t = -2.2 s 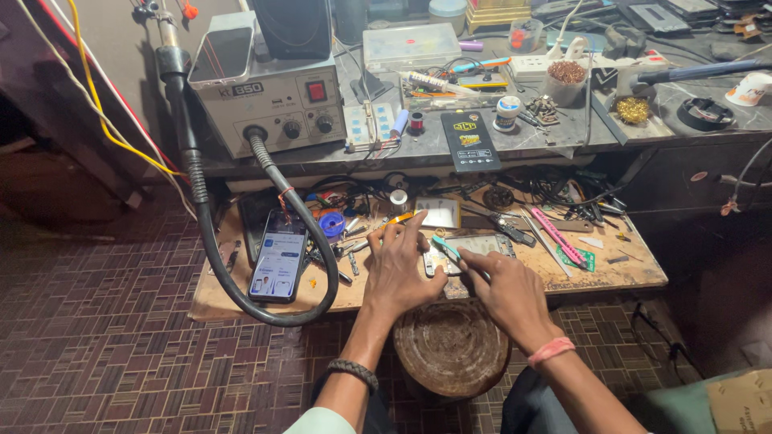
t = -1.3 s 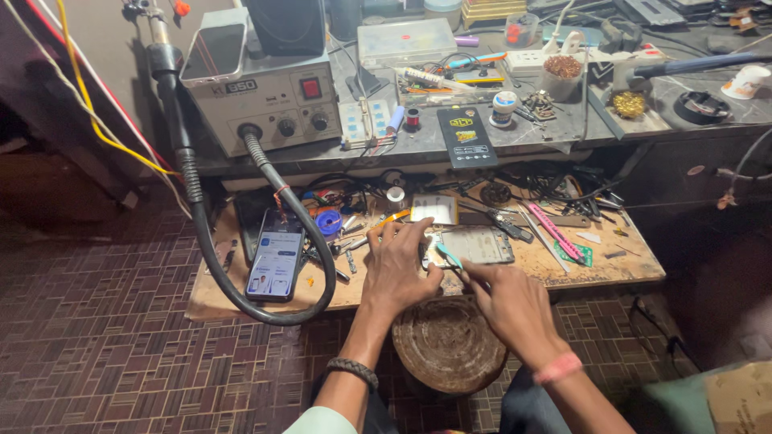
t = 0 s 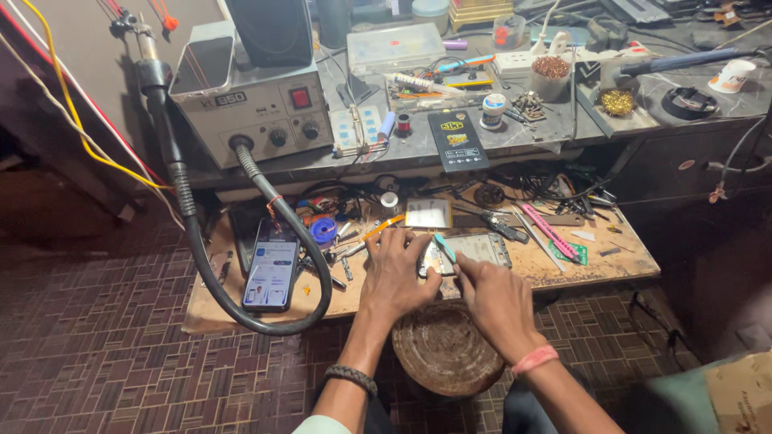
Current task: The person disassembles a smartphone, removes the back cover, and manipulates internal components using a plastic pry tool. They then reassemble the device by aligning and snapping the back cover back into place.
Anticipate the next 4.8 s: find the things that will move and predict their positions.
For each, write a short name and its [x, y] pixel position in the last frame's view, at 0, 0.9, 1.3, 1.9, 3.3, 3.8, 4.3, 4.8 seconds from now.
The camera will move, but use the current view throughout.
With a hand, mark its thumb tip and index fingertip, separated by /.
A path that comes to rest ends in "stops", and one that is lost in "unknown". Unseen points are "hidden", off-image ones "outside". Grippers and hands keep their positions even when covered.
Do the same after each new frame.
teal toothbrush: [448, 250] [458, 269] [455, 273] [496, 271] [480, 281] [486, 270] [482, 249] [463, 255]
left hand: [433, 271]/[429, 235] [432, 272]/[426, 235] [432, 271]/[426, 237] [431, 271]/[427, 239] [448, 280]/[430, 237] stops
right hand: [457, 270]/[455, 256] [475, 298]/[470, 278] [470, 300]/[467, 284] [511, 298]/[511, 280] [492, 308]/[491, 292] [510, 278]/[510, 269] [498, 263]/[496, 252] [471, 271]/[471, 262]

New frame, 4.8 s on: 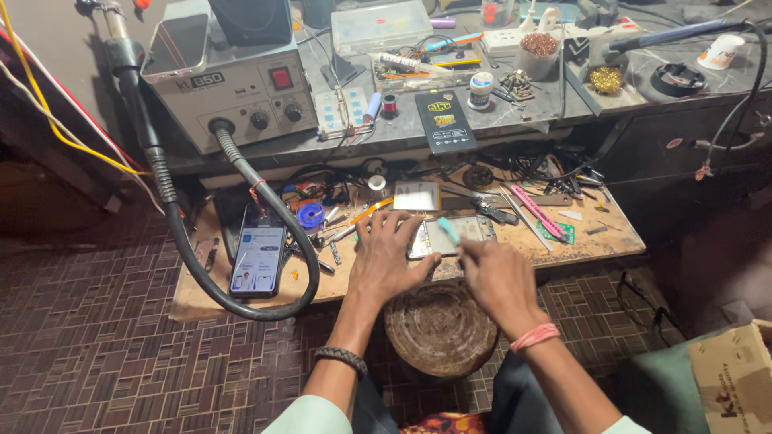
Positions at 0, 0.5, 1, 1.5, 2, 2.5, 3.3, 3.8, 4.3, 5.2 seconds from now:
teal toothbrush: [451, 234] [446, 245] [525, 192] [548, 197] stops
opened smartphone chassis: [450, 235] [451, 234] [454, 237] [450, 232] [452, 228] [447, 222] [444, 219] [422, 212] [416, 212] [428, 224]
small flat grey phone part: hidden hidden hidden hidden hidden hidden [467, 223] [467, 223] [467, 223] [500, 201]
black-handled cutting pliers: [495, 211] [495, 211] [495, 211] [484, 200] hidden hidden [486, 196] [469, 199] stops
left hand: [437, 259]/[420, 218] [438, 258]/[418, 219] [436, 258]/[414, 220] [435, 258]/[409, 217] [437, 256]/[412, 212] [430, 251]/[417, 213] [429, 243]/[417, 222] [416, 227]/[397, 194] [409, 224]/[395, 198] [393, 225]/[401, 209]
right hand: [461, 253]/[462, 243] [462, 263]/[464, 251] [535, 208]/[540, 187] [491, 215]/[494, 200] [495, 203]/[498, 196] [499, 207]/[497, 188] [500, 206]/[501, 193] [488, 209]/[495, 195] [476, 236]/[470, 218] [502, 214]/[506, 194]

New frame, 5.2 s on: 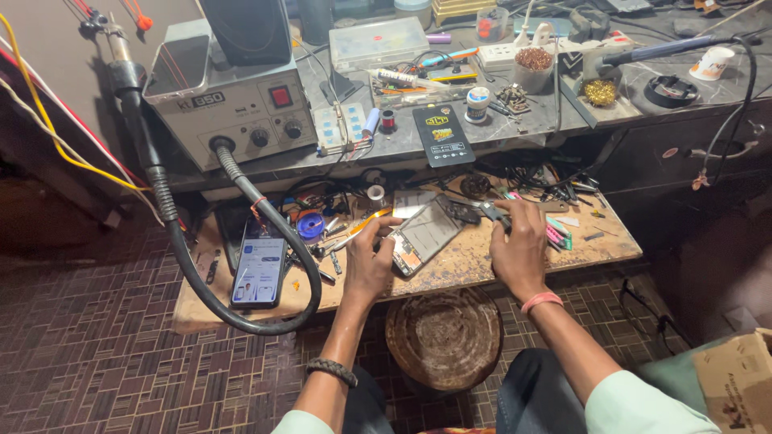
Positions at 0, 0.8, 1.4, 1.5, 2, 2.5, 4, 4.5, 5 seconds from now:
opened smartphone chassis: [423, 235] [434, 233] [430, 236] [431, 237] [432, 236] [432, 238] [434, 248] [436, 247] [444, 247]
left hand: [389, 237]/[397, 220] [431, 267]/[407, 219] [430, 265]/[409, 224] [429, 266]/[408, 224] [428, 265]/[405, 220] [430, 265]/[409, 223] [380, 229]/[370, 223] [393, 231]/[389, 222] [404, 237]/[389, 224]
right hand: [497, 224]/[500, 205] [473, 230]/[482, 211] [464, 227]/[470, 214] [452, 227]/[460, 216] [470, 233]/[466, 216] [463, 250]/[454, 228] [467, 264]/[441, 218] [461, 263]/[444, 218] [451, 157]/[486, 140]

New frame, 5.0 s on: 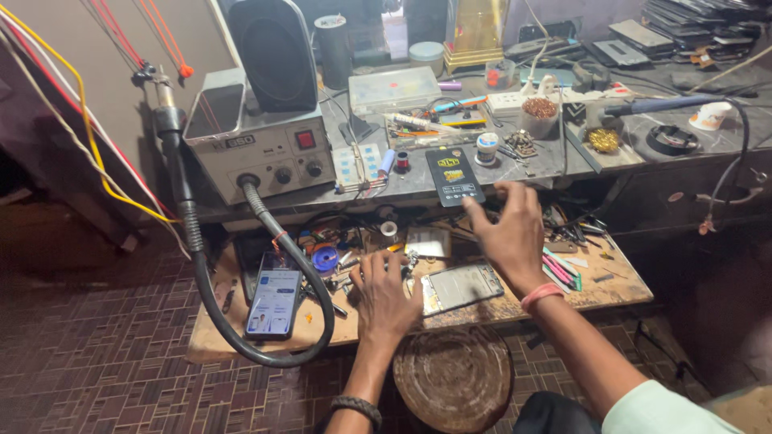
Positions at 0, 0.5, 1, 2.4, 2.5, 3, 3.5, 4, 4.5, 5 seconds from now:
opened smartphone chassis: [458, 287] [461, 285] [460, 285] [461, 275] [462, 273] [444, 253] [439, 253] stops
black screen panel with yellow logos and blue backing: [455, 176] [454, 175] [460, 182] [578, 279] [580, 278] [572, 228] [552, 219] [548, 215] [544, 219] [529, 237]
left hand: [419, 276]/[404, 262] [427, 281]/[410, 261] [420, 281]/[409, 261] [445, 290]/[445, 274] [443, 280]/[440, 273] [422, 242]/[424, 237] [406, 254]/[415, 237] stops
right hand: [466, 201]/[500, 185] [437, 196]/[476, 178] [452, 199]/[487, 187] [561, 311]/[565, 279] [561, 310]/[568, 276] [538, 276]/[571, 227] [525, 267]/[559, 212] [523, 263]/[554, 202] [524, 264]/[550, 203] [525, 272]/[533, 212]

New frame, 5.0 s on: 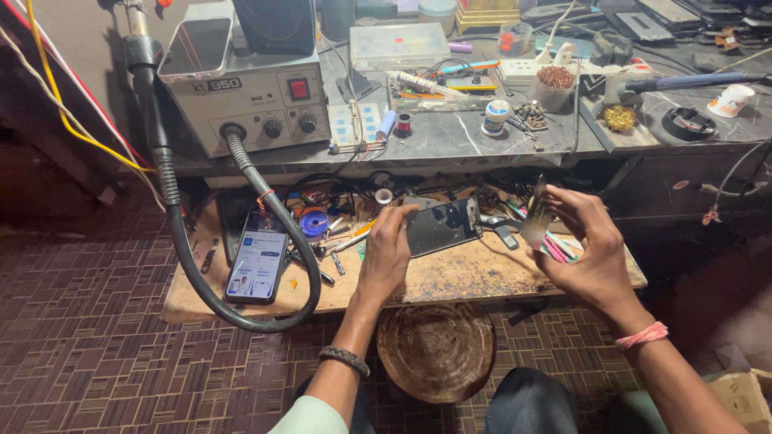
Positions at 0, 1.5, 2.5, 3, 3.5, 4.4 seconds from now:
black screen panel with yellow logos and blue backing: [538, 213] [582, 206] [565, 207] [540, 217] [537, 214] [530, 219]
right hand: [529, 249]/[546, 187] [542, 244]/[573, 186] [535, 241]/[562, 186] [535, 232]/[541, 182] [531, 229]/[535, 177] [534, 234]/[527, 182]

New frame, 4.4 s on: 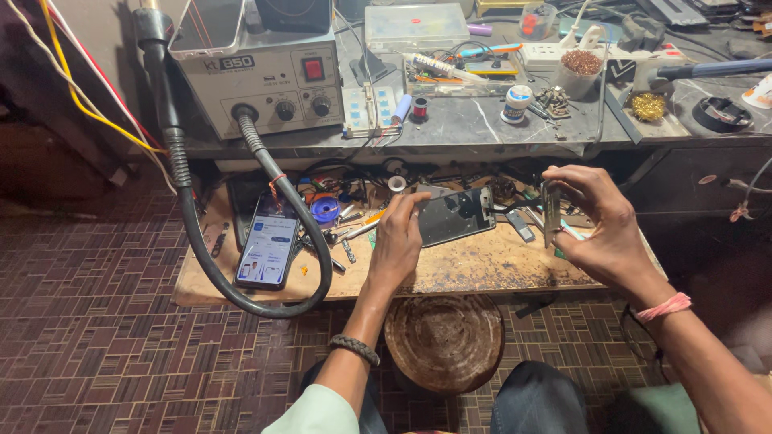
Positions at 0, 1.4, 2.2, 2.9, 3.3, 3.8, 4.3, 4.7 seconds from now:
opened smartphone chassis: [454, 216] [426, 222] [438, 224] [442, 224] [443, 224] [449, 225] [450, 227] [450, 232]
black screen panel with yellow logos and blue backing: [550, 212] [464, 223] [453, 221] [452, 218] [452, 217] [453, 212] [453, 216] [455, 222]
left hand: [414, 213]/[426, 194] [412, 204]/[422, 190] [404, 198]/[420, 189] [419, 217]/[418, 188] [422, 216]/[420, 190] [418, 214]/[415, 190] [416, 217]/[415, 194] [425, 222]/[425, 202]
right hand: [554, 227]/[549, 173] [495, 244]/[466, 193] [485, 240]/[453, 191] [481, 238]/[451, 188] [483, 236]/[450, 187] [507, 201]/[503, 188] [504, 221]/[494, 207] [504, 225]/[496, 214]

